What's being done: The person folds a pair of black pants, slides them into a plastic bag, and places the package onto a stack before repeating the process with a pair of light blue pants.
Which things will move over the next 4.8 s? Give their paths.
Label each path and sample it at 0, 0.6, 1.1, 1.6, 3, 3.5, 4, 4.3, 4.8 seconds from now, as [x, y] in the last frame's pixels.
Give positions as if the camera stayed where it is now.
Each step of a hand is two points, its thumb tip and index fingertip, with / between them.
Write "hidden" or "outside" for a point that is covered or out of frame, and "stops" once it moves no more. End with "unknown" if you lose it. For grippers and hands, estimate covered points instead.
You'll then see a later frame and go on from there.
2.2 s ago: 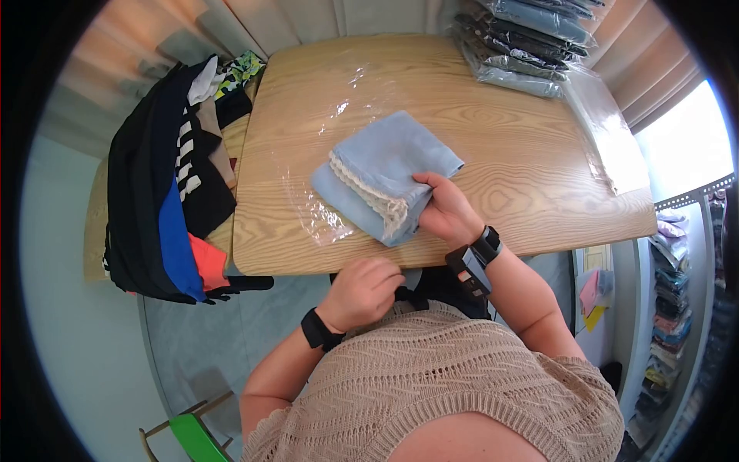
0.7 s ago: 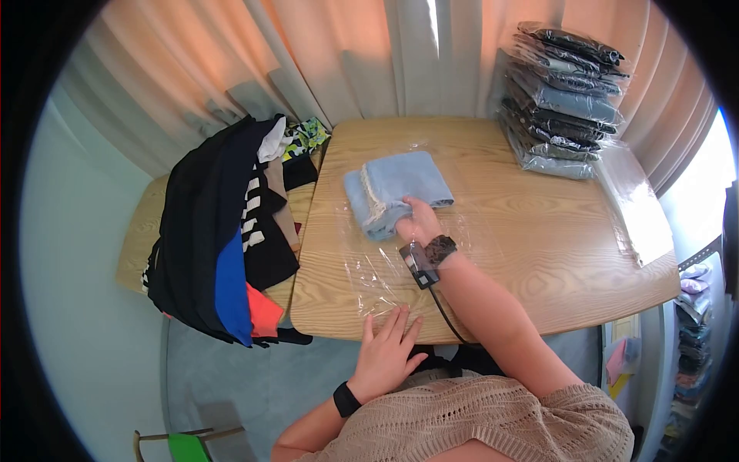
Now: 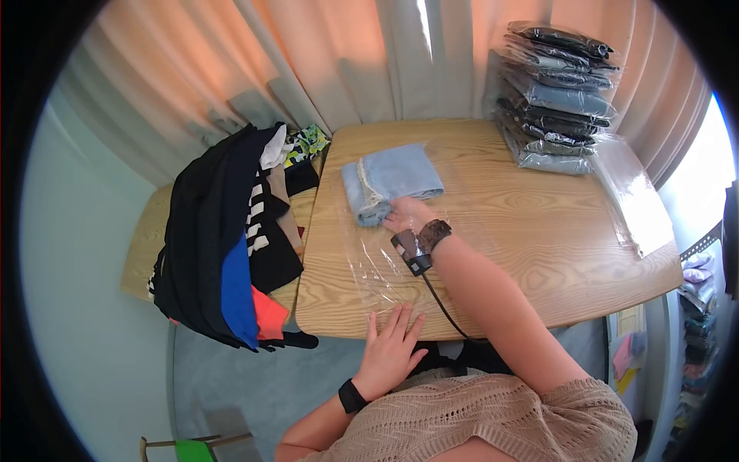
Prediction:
folded light blue pants: [391, 180] [393, 187] [410, 219] [414, 230] [422, 263] stops
clear plastic bag: [398, 231] [409, 237] [424, 269] [424, 280] [425, 263] [426, 261] [418, 261] stops
left hand: [425, 351]/[422, 317] [340, 286]/[346, 297] [353, 321]/[357, 334] [357, 316]/[379, 297] [352, 282]/[356, 303] [346, 272]/[332, 263] [404, 304]/[410, 268] [403, 304]/[410, 270] [404, 292]/[416, 253]
right hand: [385, 198]/[380, 199] [490, 209]/[492, 216] [508, 273]/[516, 283] [509, 269]/[481, 259] [505, 269]/[505, 281] [420, 288]/[417, 259] [433, 285]/[428, 255] [433, 285]/[429, 257] [444, 276]/[430, 246]

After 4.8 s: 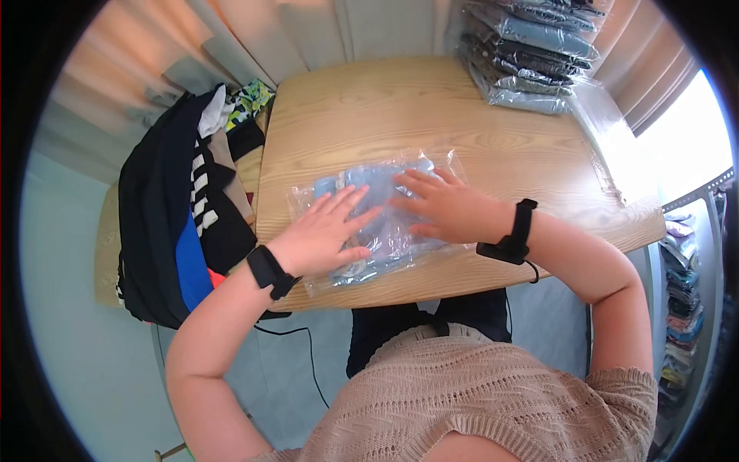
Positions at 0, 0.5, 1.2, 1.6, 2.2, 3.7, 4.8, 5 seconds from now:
folded light blue pants: [381, 219] [383, 214] [383, 218] [382, 221] [387, 221] [413, 238] [412, 232] [413, 231]
clear plastic bag: [381, 219] [383, 214] [383, 218] [380, 221] [385, 218] [413, 238] [414, 232] [414, 231]

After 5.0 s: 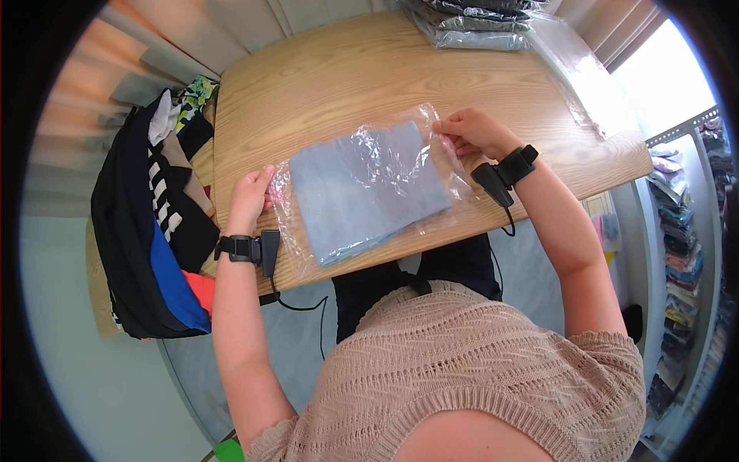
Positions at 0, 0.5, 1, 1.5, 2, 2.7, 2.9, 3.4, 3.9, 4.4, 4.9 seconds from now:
folded light blue pants: [368, 189] [366, 185] [365, 184] [367, 183] [352, 181] [347, 174] [350, 179] [362, 180] [443, 185] [526, 208] [536, 201]
clear plastic bag: [369, 189] [367, 185] [366, 184] [370, 183] [352, 181] [347, 174] [350, 179] [362, 180] [443, 185] [529, 209] [538, 207]
left hand: [271, 165]/[276, 182] [268, 164]/[274, 181] [268, 164]/[274, 181] [265, 164]/[272, 181] [344, 217]/[349, 168] [347, 220]/[353, 174] unknown
right hand: [434, 122]/[445, 139] [438, 128]/[443, 140] [465, 181]/[469, 186] [479, 183]/[485, 187] [393, 193]/[364, 169] [394, 196]/[367, 174] [393, 195]/[366, 173] [448, 162]/[458, 172] [526, 176]/[528, 189] [560, 228]/[528, 221] [562, 209]/[550, 197]

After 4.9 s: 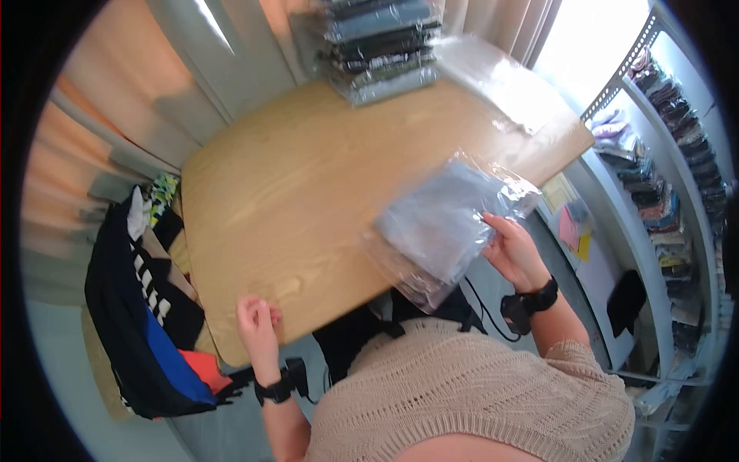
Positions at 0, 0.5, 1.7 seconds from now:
folded light blue pants: [445, 222] outside outside
clear plastic bag: [447, 226] outside outside
right hand: [490, 217]/[476, 211] outside [354, 98]/[347, 100]

